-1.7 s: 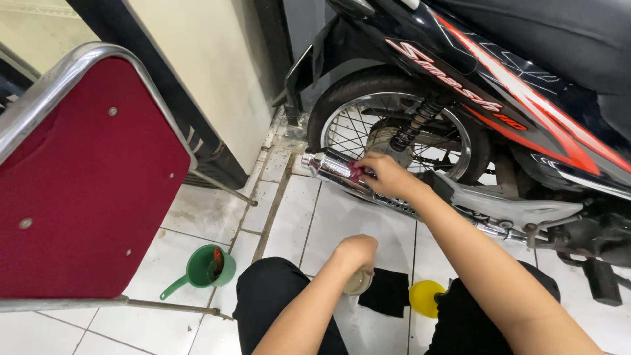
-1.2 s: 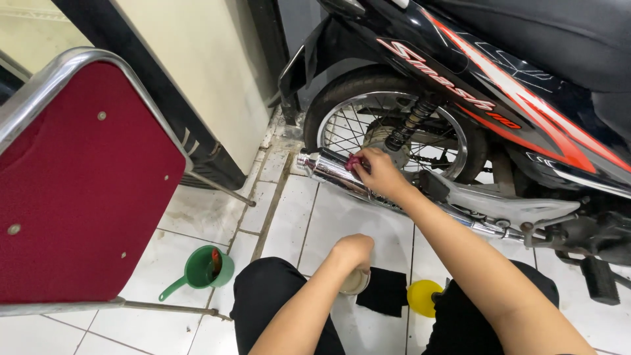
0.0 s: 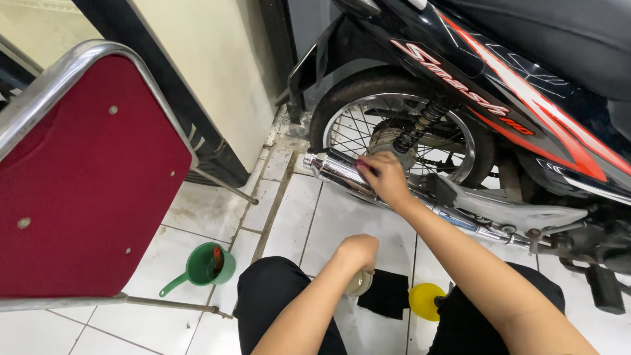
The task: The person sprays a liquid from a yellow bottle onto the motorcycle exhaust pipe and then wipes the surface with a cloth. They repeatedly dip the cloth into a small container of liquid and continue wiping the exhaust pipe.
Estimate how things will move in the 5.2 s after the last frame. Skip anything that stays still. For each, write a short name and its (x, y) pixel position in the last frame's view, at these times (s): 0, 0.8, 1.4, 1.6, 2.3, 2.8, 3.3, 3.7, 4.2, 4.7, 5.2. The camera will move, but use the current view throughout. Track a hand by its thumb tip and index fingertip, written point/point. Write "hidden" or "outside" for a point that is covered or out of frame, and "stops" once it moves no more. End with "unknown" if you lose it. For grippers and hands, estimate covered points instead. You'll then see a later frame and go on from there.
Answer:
small magenta cloth: (364, 167) (357, 167) (348, 162) (347, 164) (348, 156) (337, 155) (337, 164) (338, 163) (328, 169) (320, 176) (322, 172)
right hand: (360, 168)/(358, 161) (356, 171)/(354, 156) (349, 167)/(347, 150) (348, 167)/(343, 148) (345, 156)/(343, 141) (338, 159)/(334, 142) (340, 166)/(336, 156) (342, 167)/(336, 157) (333, 173)/(326, 163) (320, 184)/(310, 181) (315, 188)/(317, 192)

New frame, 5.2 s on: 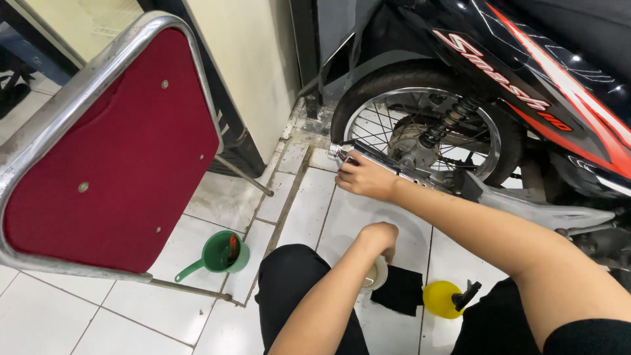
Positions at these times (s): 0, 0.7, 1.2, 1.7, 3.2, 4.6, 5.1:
small magenta cloth: (349, 161) (374, 152) (359, 152) (368, 156) (366, 150) (350, 144) (370, 155)
left hand: (388, 261)/(387, 243) (389, 263)/(389, 248) (387, 262)/(386, 246) (387, 264)/(387, 247) (388, 268)/(388, 249) (395, 267)/(396, 250) (403, 268)/(401, 253)
right hand: (341, 176)/(343, 181) (372, 155)/(369, 147) (362, 158)/(358, 151) (372, 158)/(370, 153) (370, 153)/(368, 148) (359, 148)/(353, 143) (378, 156)/(372, 151)

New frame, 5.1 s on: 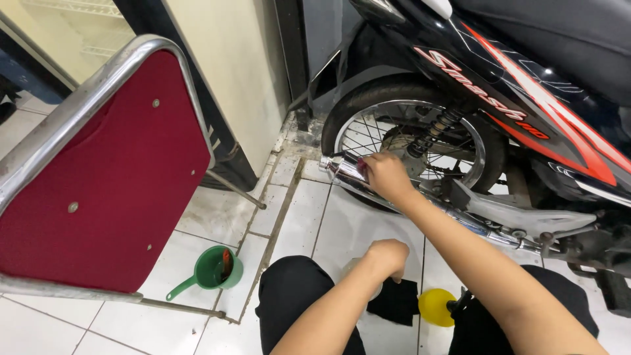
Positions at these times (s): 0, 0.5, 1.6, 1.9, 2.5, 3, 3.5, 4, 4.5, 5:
right hand: (369, 165)/(363, 160) (375, 172)/(368, 166) (367, 169)/(361, 164) (362, 173)/(360, 167) (361, 170)/(353, 163) (361, 163)/(355, 158) (359, 167)/(352, 161) (356, 182)/(348, 167) (369, 175)/(362, 158) (360, 173)/(362, 159)

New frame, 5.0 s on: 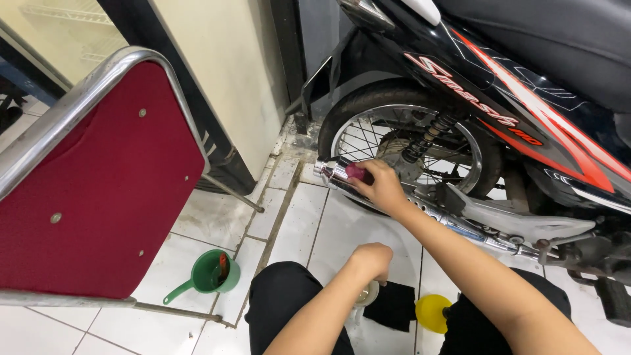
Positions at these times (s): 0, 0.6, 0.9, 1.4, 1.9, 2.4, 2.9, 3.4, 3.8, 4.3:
small magenta cloth: (355, 173) (364, 172) (375, 175) (364, 174) (366, 171) (344, 166) (347, 164) (390, 186) (396, 185) (404, 193)
right hand: (353, 179)/(355, 165) (362, 176)/(364, 168) (368, 173)/(370, 169) (362, 176)/(363, 172) (366, 169)/(365, 167) (347, 166)/(347, 165) (349, 160)/(349, 160) (395, 189)/(394, 186) (401, 190)/(400, 186) (411, 200)/(409, 197)

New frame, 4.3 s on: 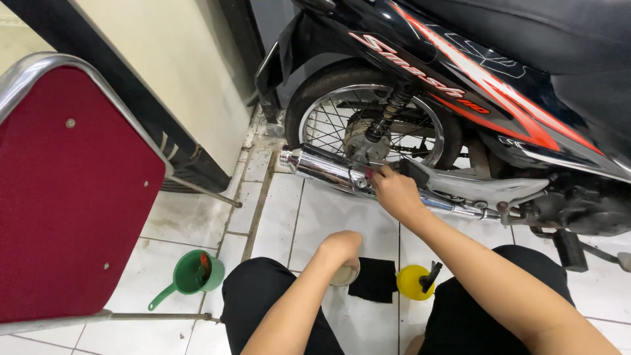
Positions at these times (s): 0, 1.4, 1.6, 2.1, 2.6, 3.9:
small magenta cloth: (370, 175) (383, 193) (386, 199) (390, 189) (402, 193) (431, 210)
left hand: (357, 270)/(352, 251) (371, 269)/(367, 254) (371, 269)/(366, 253) (367, 270)/(363, 252) (355, 277)/(353, 248) (362, 273)/(360, 247)
right hand: (377, 181)/(376, 178) (389, 203)/(383, 197) (394, 207)/(389, 204) (390, 200)/(386, 194) (402, 204)/(400, 196) (433, 212)/(434, 208)

